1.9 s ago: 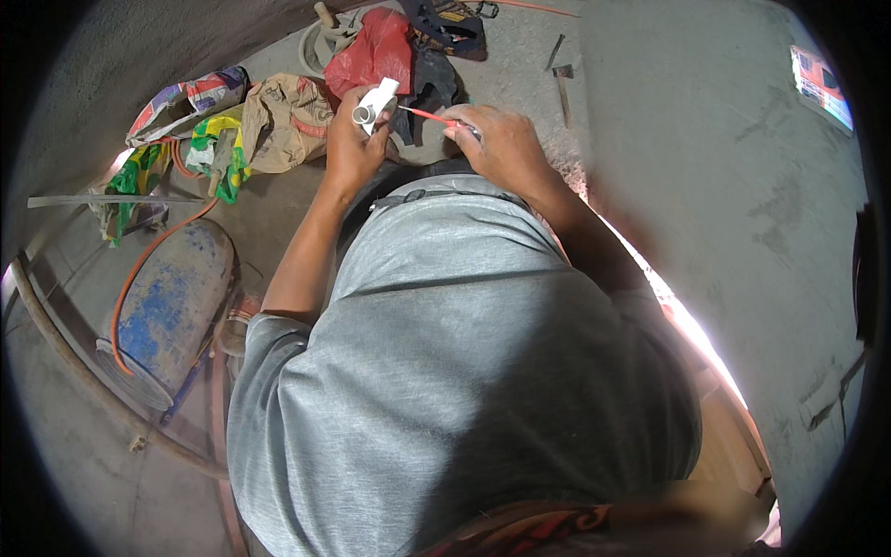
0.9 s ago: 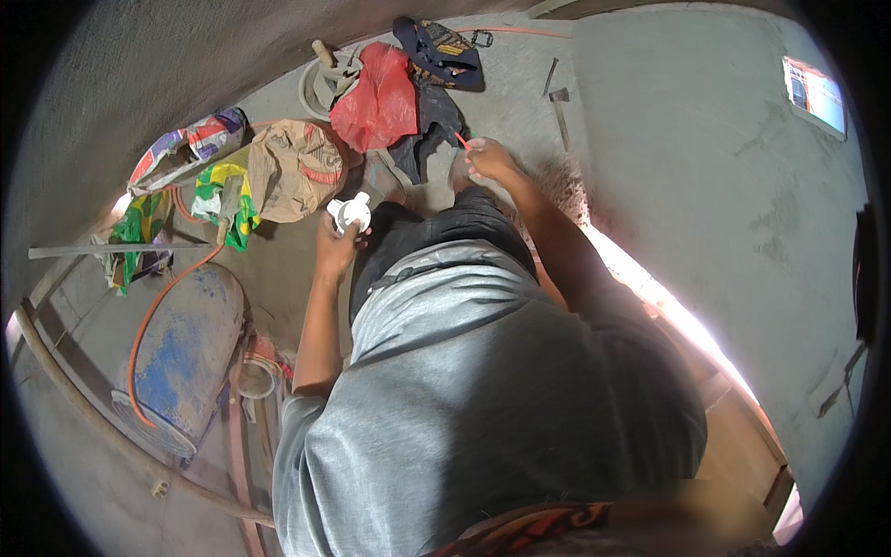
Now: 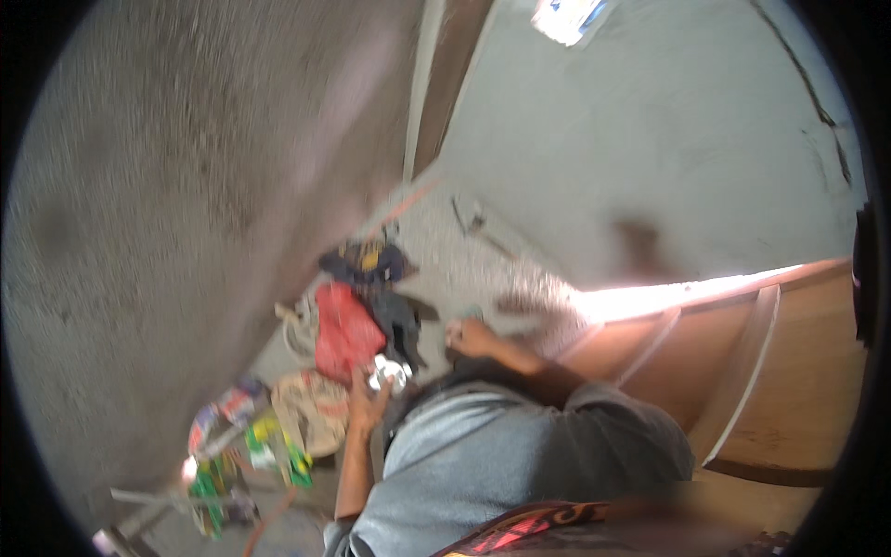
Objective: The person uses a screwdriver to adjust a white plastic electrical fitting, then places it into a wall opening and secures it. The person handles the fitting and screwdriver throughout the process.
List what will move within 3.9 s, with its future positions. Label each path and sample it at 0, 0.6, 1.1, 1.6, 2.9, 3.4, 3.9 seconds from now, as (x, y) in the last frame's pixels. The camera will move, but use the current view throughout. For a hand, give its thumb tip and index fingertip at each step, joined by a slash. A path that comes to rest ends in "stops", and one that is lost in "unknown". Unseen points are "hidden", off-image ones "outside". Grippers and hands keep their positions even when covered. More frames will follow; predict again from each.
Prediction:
white plastic junction box: (388, 375) (489, 240) (565, 185) (577, 48) outside stops
left hand: (388, 378)/(375, 370) (486, 246)/(462, 222) (556, 196)/(544, 173) (562, 49)/(553, 39) outside stops
right hand: (446, 342)/(446, 333) (507, 262)/(504, 221) (569, 208)/(586, 183) (594, 71)/(603, 61) outside outside outside

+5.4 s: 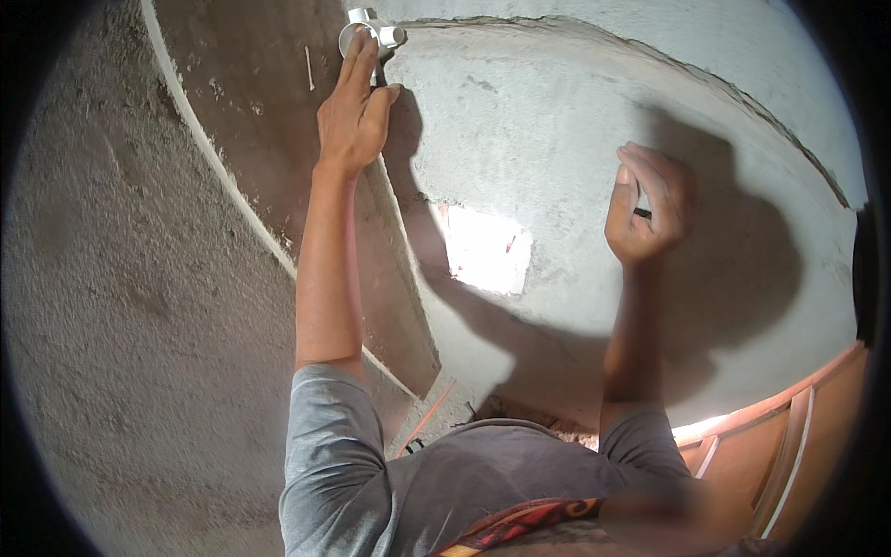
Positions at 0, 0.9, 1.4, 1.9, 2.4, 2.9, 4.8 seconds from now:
left hand: (389, 89)/(372, 40) (393, 82)/(376, 43) (379, 81)/(381, 41) (381, 85)/(390, 41) (385, 74)/(392, 37) (383, 69)/(386, 34) (346, 77)/(349, 39)
right hand: (628, 165)/(623, 154) (629, 168)/(622, 156) (631, 165)/(623, 150) (633, 164)/(624, 148) (636, 163)/(626, 147) (630, 163)/(625, 154) (611, 176)/(610, 168)

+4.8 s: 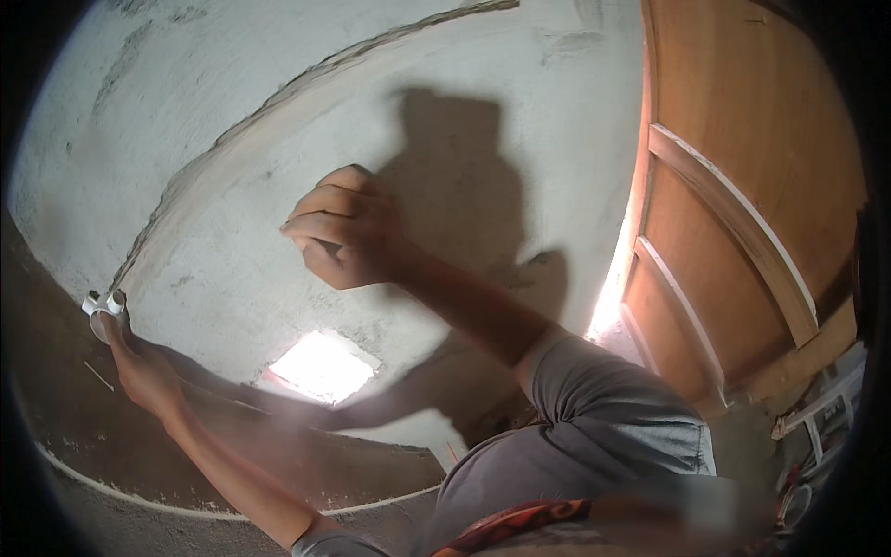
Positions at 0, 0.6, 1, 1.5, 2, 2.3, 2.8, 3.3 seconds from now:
white plastic junction box: (106, 312) (110, 307) (103, 312) (108, 316) (384, 476) (496, 493) (565, 481) (618, 524)
left hand: (128, 343)/(105, 312) (132, 330)/(110, 307) (136, 326)/(110, 296) (132, 339)/(106, 310) (317, 473)/(299, 460) (504, 504)/(503, 498) (574, 488)/(571, 487) (615, 539)/(614, 527)
right hand: (315, 227)/(300, 230) (316, 233)/(304, 236) (479, 379)/(472, 370) (570, 385)/(576, 380) (574, 379)/(574, 376) (600, 381)/(600, 377) (574, 395)/(571, 389) (592, 428)/(582, 420)

